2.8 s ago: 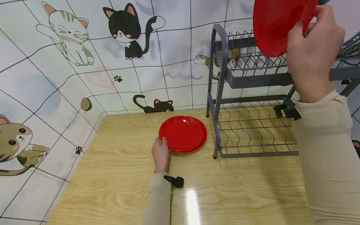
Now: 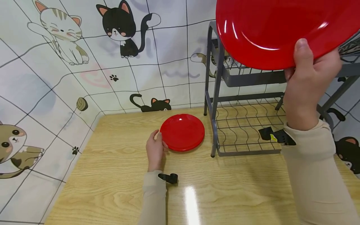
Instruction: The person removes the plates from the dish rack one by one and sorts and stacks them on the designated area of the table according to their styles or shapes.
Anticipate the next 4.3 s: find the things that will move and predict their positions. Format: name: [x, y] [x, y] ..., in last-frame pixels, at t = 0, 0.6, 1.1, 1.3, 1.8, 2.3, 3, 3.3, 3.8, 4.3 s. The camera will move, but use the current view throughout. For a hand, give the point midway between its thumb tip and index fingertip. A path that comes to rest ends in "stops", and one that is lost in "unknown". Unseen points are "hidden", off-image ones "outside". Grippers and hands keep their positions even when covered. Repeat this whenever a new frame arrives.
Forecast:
red plate: [284, 22] [275, 51] [269, 70] [267, 77] [235, 98] [213, 115] [202, 121] [201, 121] [199, 121] [198, 119]
left hand: [161, 131] [165, 118] [171, 119] [173, 120] [177, 122] [176, 124] [172, 127] [172, 127] [171, 126] [170, 125]

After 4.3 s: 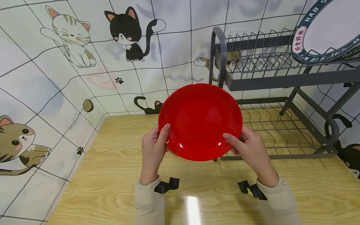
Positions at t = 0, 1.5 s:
red plate: [200, 122] [182, 117]
left hand: [172, 127] [158, 123]
right hand: [228, 134] [299, 111]

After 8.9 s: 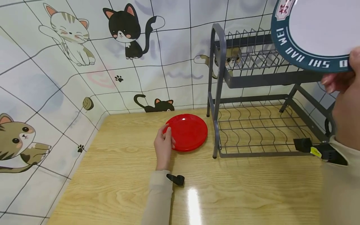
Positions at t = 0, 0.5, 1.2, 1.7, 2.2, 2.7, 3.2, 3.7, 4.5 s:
white plate with teal lettered rim: hidden [305, 43] [261, 90] [225, 110] [208, 121] [200, 128] [198, 128] [193, 127] [190, 126]
left hand: [170, 126] [164, 118] [171, 120] [178, 123] [175, 126] [173, 130] [171, 129] [166, 127] [163, 127]

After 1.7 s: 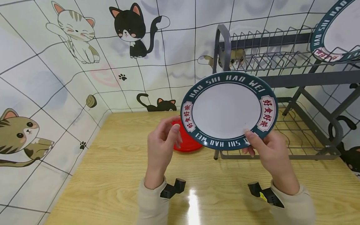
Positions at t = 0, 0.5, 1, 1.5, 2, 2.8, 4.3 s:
white plate with teal lettered rim: [228, 111] [211, 122] [203, 128] [201, 128] [196, 127] [193, 126] [168, 117]
left hand: [181, 123] [179, 125] [176, 129] [174, 128] [169, 126] [166, 126] [148, 125]
right hand: [249, 132] [235, 136] [227, 141] [226, 140] [226, 143] [225, 141] [256, 121]

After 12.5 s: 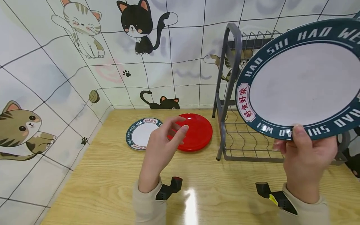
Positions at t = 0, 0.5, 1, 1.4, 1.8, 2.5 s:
white plate with teal lettered rim: hidden [235, 107] [214, 121] [209, 124] [207, 131] [202, 133]
left hand: [188, 125] [184, 123] [182, 131] [182, 132] [181, 133] [178, 134]

